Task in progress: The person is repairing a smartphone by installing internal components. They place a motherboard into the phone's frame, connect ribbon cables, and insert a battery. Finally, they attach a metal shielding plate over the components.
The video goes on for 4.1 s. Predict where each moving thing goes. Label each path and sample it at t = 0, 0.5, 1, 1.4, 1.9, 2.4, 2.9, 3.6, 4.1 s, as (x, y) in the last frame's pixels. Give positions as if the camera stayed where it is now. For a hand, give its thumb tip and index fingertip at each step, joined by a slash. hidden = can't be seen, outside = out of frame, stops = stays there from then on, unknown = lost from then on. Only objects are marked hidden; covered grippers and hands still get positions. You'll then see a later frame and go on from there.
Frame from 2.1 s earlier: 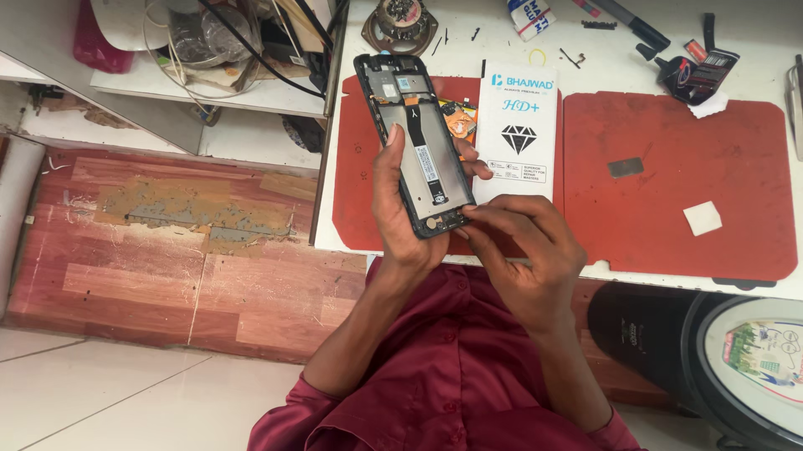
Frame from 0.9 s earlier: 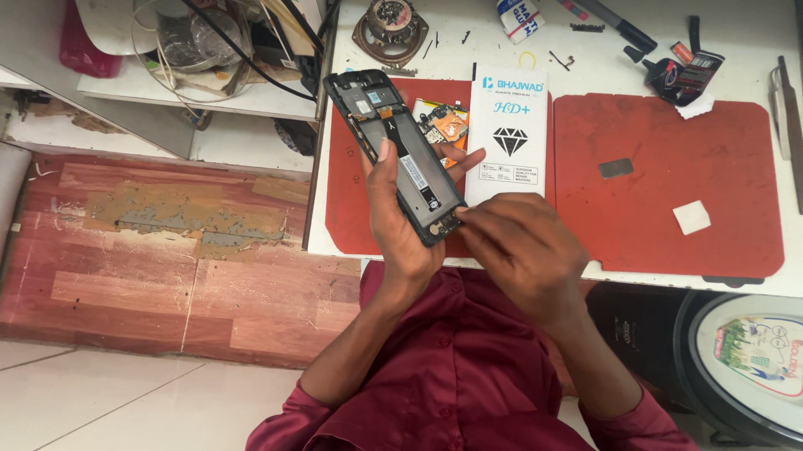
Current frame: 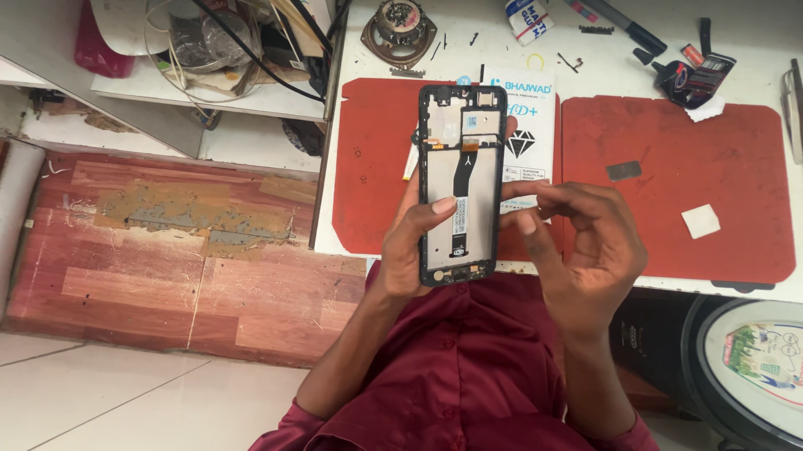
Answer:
black smartphone frame: (460, 183) (351, 161) (349, 174) (350, 172) (355, 172) (354, 173) (361, 175) (412, 199) (413, 199)
phone motherboard: (448, 130) (448, 130) (441, 127) (480, 124) (517, 161) (511, 164) (533, 149) hidden hidden
left hand: (444, 202)/(457, 144) (361, 171)/(336, 100) (358, 179)/(335, 116) (356, 175)/(337, 114) (355, 174)/(344, 111) (354, 174)/(343, 111) (329, 169)/(364, 113) (399, 195)/(419, 146) (401, 192)/(420, 150)
right hand: (528, 216)/(549, 190) (479, 156)/(495, 125) (432, 143)/(466, 114) (483, 124)/(506, 106) (532, 150)/(538, 148) (539, 145)/(550, 133) (451, 170)/(455, 162) (463, 147)/(469, 121) (465, 155)/(471, 126)

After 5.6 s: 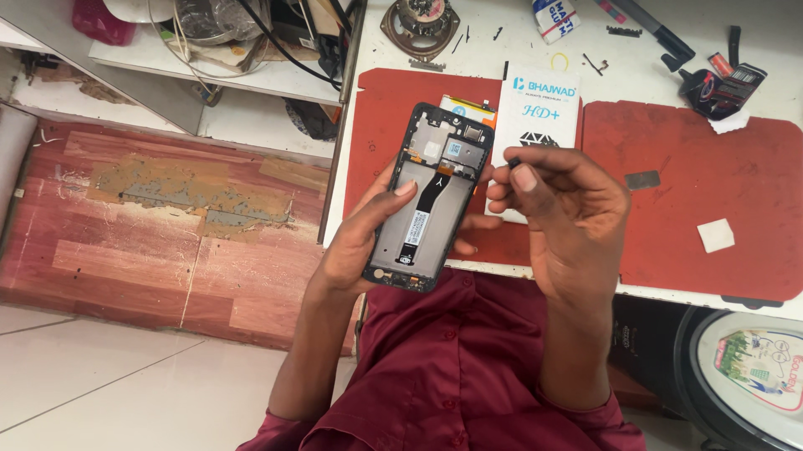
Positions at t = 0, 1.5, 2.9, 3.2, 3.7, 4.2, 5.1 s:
black smartphone frame: (429, 197) (441, 206) stops
small black phone component: (513, 162) (521, 156) (519, 171) (521, 173) (519, 185) (513, 183) (485, 138)
left hand: (410, 179)/(454, 145) (430, 197)/(462, 161) (426, 195)/(461, 161) (427, 195)/(459, 163) (427, 194)/(453, 159) (427, 196)/(456, 161) (436, 201)/(454, 160)
right hand: (523, 174)/(519, 155) (534, 161)/(537, 151) (523, 184)/(534, 164) (526, 187)/(529, 165) (520, 197)/(529, 170) (515, 196)/(522, 173) (485, 153)/(491, 135)

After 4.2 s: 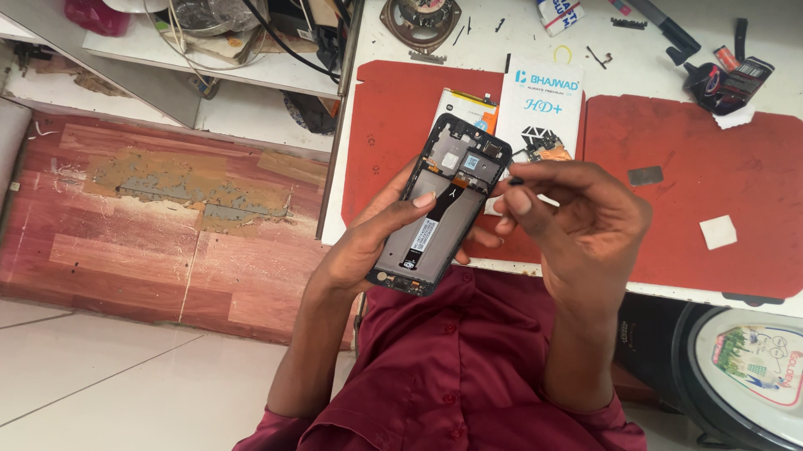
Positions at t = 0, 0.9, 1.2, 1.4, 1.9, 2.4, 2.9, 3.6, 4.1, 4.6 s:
small black phone component: (516, 182) (488, 135) (512, 138) (529, 141) (574, 148) (547, 157) (532, 163) (520, 148) (495, 136) hidden
left hand: (428, 194)/(458, 158) (436, 199)/(456, 156) (439, 201)/(456, 157) (439, 199)/(454, 157) (440, 199)/(463, 159) (441, 198)/(464, 159) (440, 199)/(464, 157) (441, 200)/(465, 160) (440, 202)/(452, 156) (444, 208)/(457, 159)
right hand: (518, 195)/(525, 172) (488, 150)/(494, 132) (485, 147)/(495, 133) (485, 147)/(497, 135) (583, 158)/(587, 150) (557, 175)/(555, 152) (539, 175)/(549, 151) (529, 154)/(530, 141) (499, 136)/(509, 112) (493, 143)/(495, 134)

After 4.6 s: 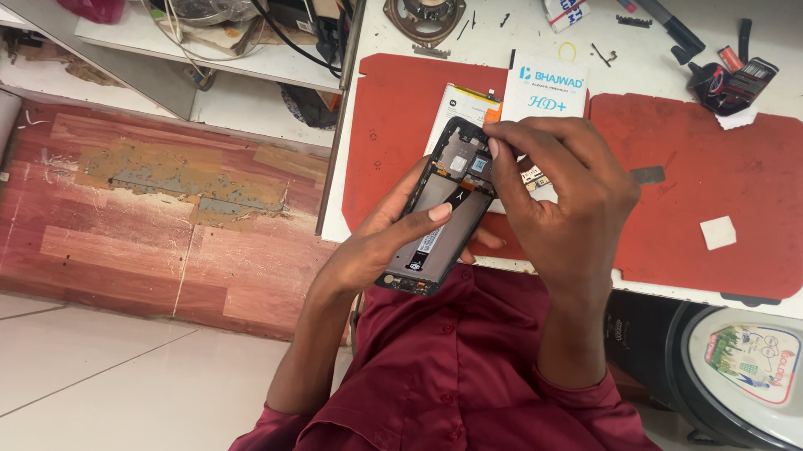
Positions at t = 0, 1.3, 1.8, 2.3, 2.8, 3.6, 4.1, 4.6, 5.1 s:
black smartphone frame: (445, 207) (443, 205) (444, 207) (442, 207) (443, 206) (439, 211) (443, 213) (442, 212) (422, 193)
left hand: (447, 208)/(460, 158) (441, 210)/(444, 152) (448, 214)/(460, 156) (445, 211)/(462, 155) (443, 217)/(438, 152) (440, 216)/(457, 161) (448, 225)/(462, 167) (455, 241)/(458, 167) (420, 189)/(426, 141)
right hand: (497, 144)/(500, 134) (484, 140)/(493, 122) (487, 140)/(491, 117) (491, 146)/(491, 123) (487, 134)/(484, 119) (490, 150)/(490, 125) (511, 142)/(498, 130) (487, 147)/(495, 124) (569, 168)/(595, 139)

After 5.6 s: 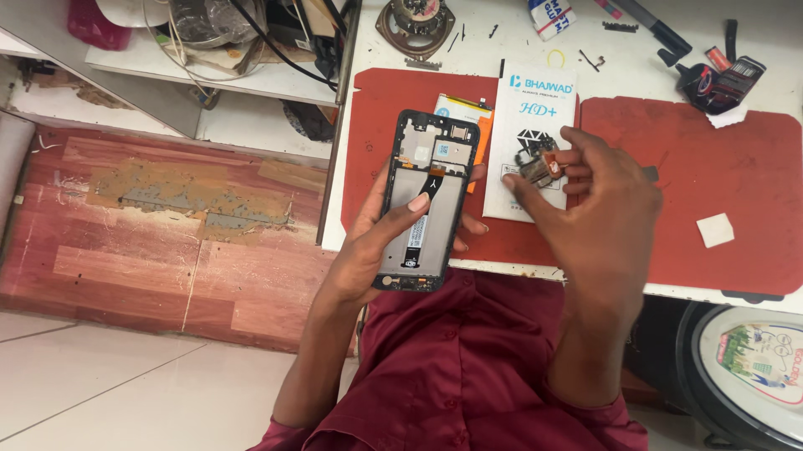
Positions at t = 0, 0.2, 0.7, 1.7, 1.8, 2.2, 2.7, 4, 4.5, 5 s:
phone motherboard: (538, 165) (576, 161) (526, 142) (462, 155) (461, 155) (462, 176) (470, 143) (447, 157) stops
left hand: (423, 197)/(430, 145) (421, 198)/(431, 145) (430, 199)/(440, 147) (431, 201)/(441, 154) (431, 201)/(437, 151) (426, 199)/(440, 154) (436, 218)/(442, 158) (433, 223)/(425, 157) stops
right hand: (510, 180)/(562, 133) (592, 159)/(598, 149) (561, 158)/(556, 142) (497, 172)/(503, 149) (496, 174)/(504, 147) (496, 185)/(498, 154) (510, 165)/(515, 141) (491, 166)/(499, 136) (480, 160)/(493, 133) (481, 157)/(479, 128)

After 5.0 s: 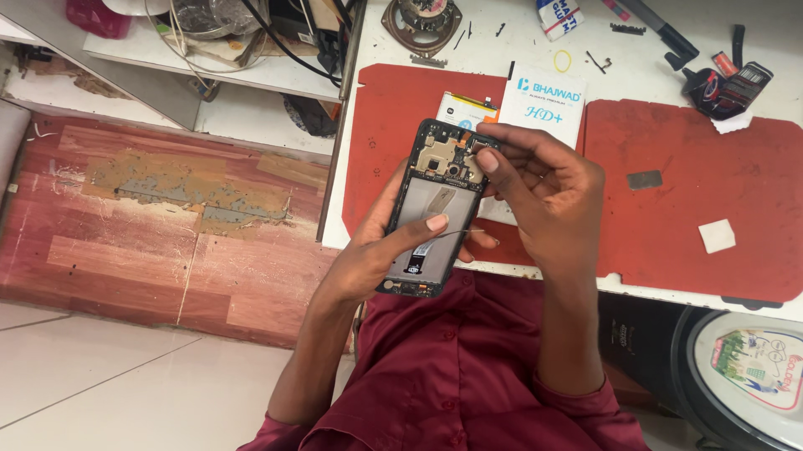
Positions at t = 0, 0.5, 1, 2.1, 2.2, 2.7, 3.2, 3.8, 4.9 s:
left hand: (439, 220)/(433, 151) (432, 207)/(432, 156) (438, 206)/(437, 151) (427, 201)/(431, 153) (436, 202)/(441, 150) (438, 204)/(436, 148) (443, 207)/(441, 151) (444, 209)/(437, 150) (447, 215)/(445, 162)
right hand: (486, 156)/(485, 126) (490, 159)/(489, 136) (477, 156)/(475, 130) (485, 160)/(473, 140) (486, 159)/(471, 139) (463, 175)/(475, 133) (463, 177)/(477, 131) (461, 173)/(481, 125) (463, 188)/(486, 135)

